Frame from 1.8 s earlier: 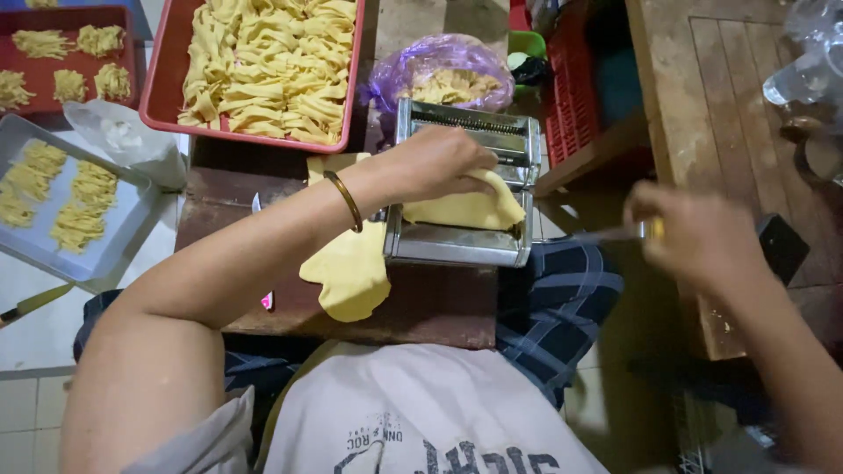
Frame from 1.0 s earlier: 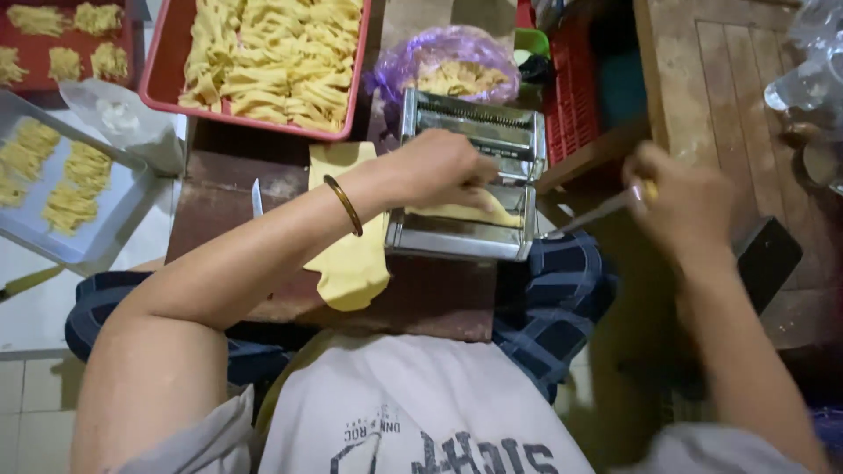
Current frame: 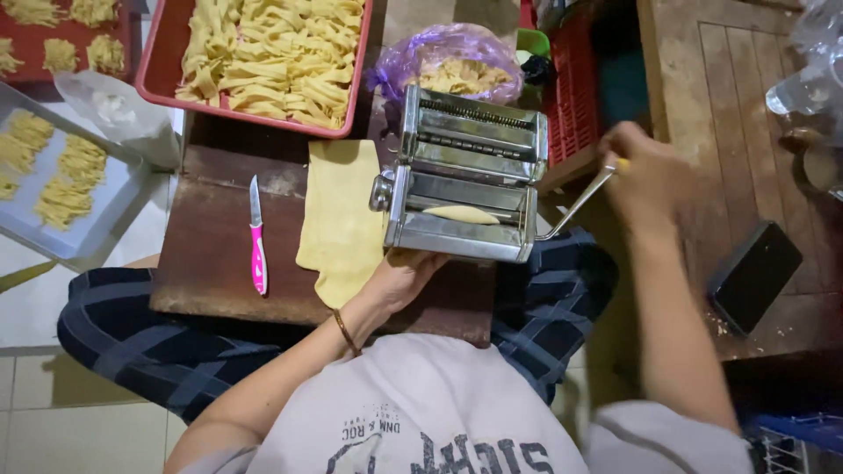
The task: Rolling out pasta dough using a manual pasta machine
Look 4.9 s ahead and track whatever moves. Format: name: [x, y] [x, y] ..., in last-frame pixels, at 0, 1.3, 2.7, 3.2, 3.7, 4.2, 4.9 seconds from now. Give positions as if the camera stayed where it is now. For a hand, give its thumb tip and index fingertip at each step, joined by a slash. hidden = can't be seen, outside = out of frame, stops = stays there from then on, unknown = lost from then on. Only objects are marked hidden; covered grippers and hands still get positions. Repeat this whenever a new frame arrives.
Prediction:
yellow pasta dough sheet: [461, 215] [432, 337] [434, 234] [443, 231] [426, 220] [447, 227] [467, 166]
pasta machine crank with yellow grip: [611, 167] [583, 172] stops
left hand: [434, 241]/[441, 221] [399, 345]/[423, 350] [392, 271]/[386, 268] [412, 275]/[415, 261] [421, 253]/[428, 274] [441, 266]/[441, 275] [458, 188]/[463, 162]
right hand: [611, 157]/[609, 150] [566, 250]/[561, 242] [451, 241]/[464, 228] [481, 229]/[488, 208] [412, 277]/[432, 264] [453, 239]/[483, 199] [524, 198]/[567, 136]

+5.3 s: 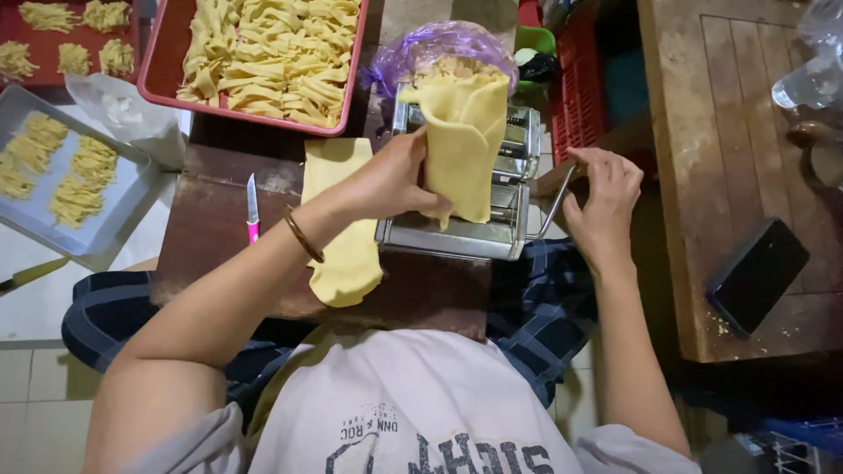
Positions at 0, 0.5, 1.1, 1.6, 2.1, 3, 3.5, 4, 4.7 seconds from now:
yellow pasta dough sheet: [464, 142] [476, 154] [477, 154] [482, 164] [471, 165] [481, 185] [480, 182] [491, 196] [490, 191]
pasta machine crank with yellow grip: [574, 167] [533, 281] [550, 190] [641, 208] [575, 324] [641, 241] [556, 308] [558, 176] [536, 216]
left hand: [446, 216]/[450, 158] [448, 210]/[450, 178] [473, 196]/[471, 158] [479, 200]/[480, 156] [479, 196]/[468, 150] [490, 220]/[487, 180] [483, 197]/[474, 169] [478, 179]/[499, 165] [506, 212]/[486, 175]
right hand: [568, 199]/[571, 157] [527, 286]/[535, 282] [553, 186]/[553, 187] [642, 210]/[641, 189] [578, 329]/[572, 318] [649, 246]/[631, 210] [561, 325]/[556, 322] [561, 169]/[558, 163] [533, 212]/[536, 211]

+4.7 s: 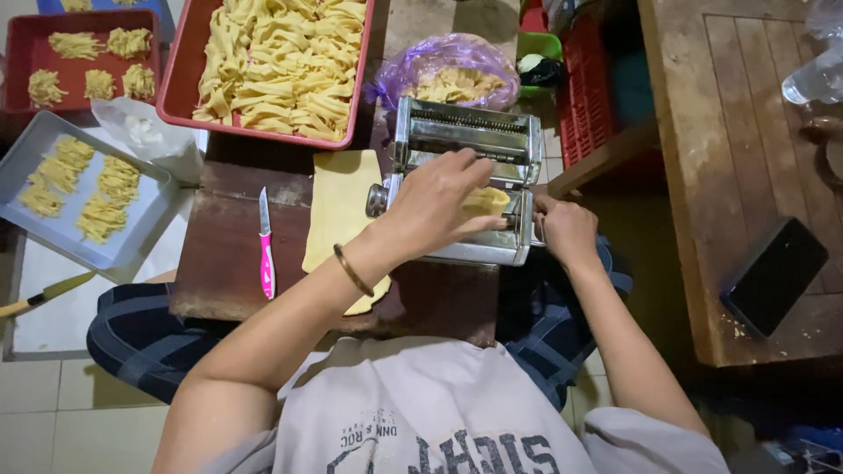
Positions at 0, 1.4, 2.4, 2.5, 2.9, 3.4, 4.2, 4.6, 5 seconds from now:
yellow pasta dough sheet: [487, 200] [457, 213] [452, 268] [451, 274] [475, 304] [541, 186] [463, 200] [463, 219] [460, 210]
pasta machine crank with yellow grip: [540, 221] [593, 323] [633, 197] [614, 173] [583, 186] stops
left hand: [504, 220]/[483, 185] [418, 301]/[422, 279] [429, 273]/[431, 257] [430, 297]/[435, 281] [454, 291]/[459, 282] [453, 312]/[471, 282] [420, 272]/[450, 273] [399, 262]/[454, 282] [401, 260]/[451, 279]
right hand: [538, 217]/[541, 216] [605, 331]/[590, 322] [646, 200]/[624, 190] [614, 167]/[604, 159] [501, 313]/[498, 237] [617, 99]/[600, 83] [493, 125]/[495, 115] [484, 274]/[486, 251] [490, 246]/[499, 217]

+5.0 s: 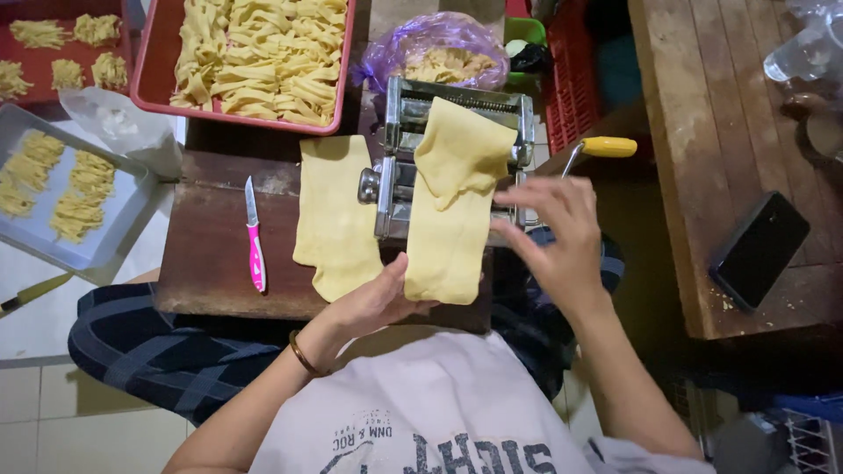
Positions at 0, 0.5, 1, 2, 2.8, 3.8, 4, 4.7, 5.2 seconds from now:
yellow pasta dough sheet: [456, 198] [469, 183] [522, 114] [520, 116] [549, 132] [505, 121] [497, 118] [462, 128] [455, 137]
pasta machine crank with yellow grip: [585, 146] [585, 146] [585, 146] [585, 146] [585, 146] [541, 307] [631, 242] [609, 195] [607, 323]
left hand: [397, 248]/[447, 267] [414, 241]/[396, 193] [535, 69]/[551, 41] [556, 74]/[567, 58] [557, 126]/[558, 99] [542, 91]/[547, 74] [536, 73]/[545, 57] [474, 68]/[482, 62] [477, 72]/[507, 58]
right hand: [487, 231]/[497, 201] [535, 117]/[522, 121] [520, 218]/[509, 181] [520, 195]/[543, 174] [433, 257]/[430, 215] [553, 333]/[551, 322] [652, 258]/[623, 245] [630, 214]/[602, 208] [617, 332]/[601, 326]

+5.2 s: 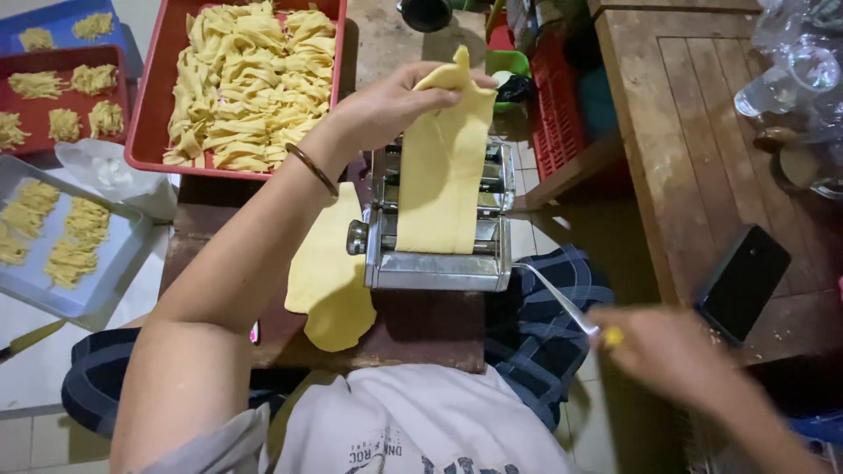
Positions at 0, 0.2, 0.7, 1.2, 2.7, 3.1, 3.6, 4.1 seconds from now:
yellow pasta dough sheet: [443, 161] [447, 170] [443, 193] [439, 209] [435, 221] [449, 223] [425, 239] [433, 241]
pasta machine crank with yellow grip: [599, 334] [589, 196] [586, 342] [530, 219] [611, 285] [533, 201] [583, 337] [527, 212]
left hand: [461, 99]/[489, 85] [464, 104]/[489, 97] [456, 148]/[480, 149] [447, 178]/[494, 184] [426, 221]/[448, 200] [439, 227]/[463, 216] [414, 344]/[431, 328] [411, 280]/[423, 280]
right hand: [610, 341]/[594, 336] [603, 213]/[586, 201] [599, 354]/[576, 328] [531, 212]/[525, 209] [623, 297]/[607, 260] [534, 196]/[532, 195] [601, 347]/[581, 329] [532, 208]/[525, 204]

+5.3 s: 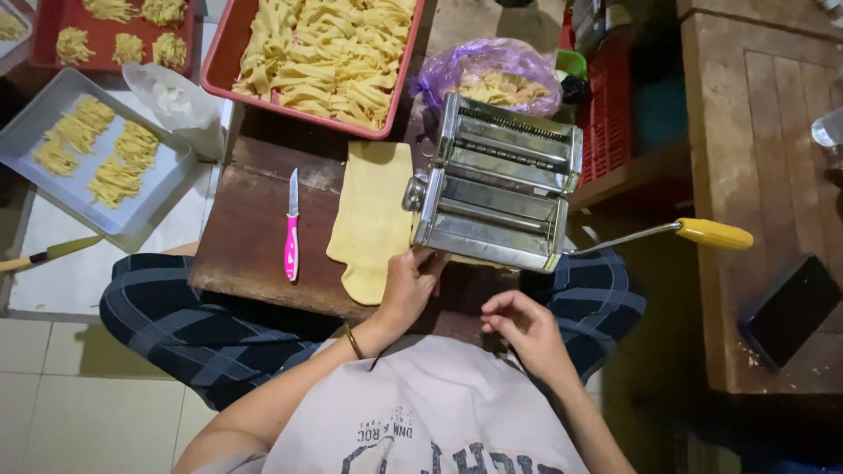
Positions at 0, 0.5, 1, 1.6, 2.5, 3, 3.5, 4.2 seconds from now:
yellow pasta dough sheet: [468, 262] [454, 299] [460, 343] [426, 326] [352, 281] [462, 192] [579, 96] [639, 142]
pasta machine crank with yellow grip: [681, 228] [681, 228] [681, 228] [681, 228] [681, 228] [681, 228] [681, 228] [634, 189]
left hand: [447, 257]/[449, 263] [420, 336]/[433, 333] [433, 272]/[466, 301] [319, 243]/[352, 220] [190, 236]/[229, 190] [438, 288]/[447, 198] [628, 4]/[640, 43] [663, 80]/[679, 92]
right hand: [493, 318]/[487, 309] [464, 300]/[460, 298] [470, 424]/[464, 418] [512, 433]/[502, 402] [522, 301]/[513, 272] unknown

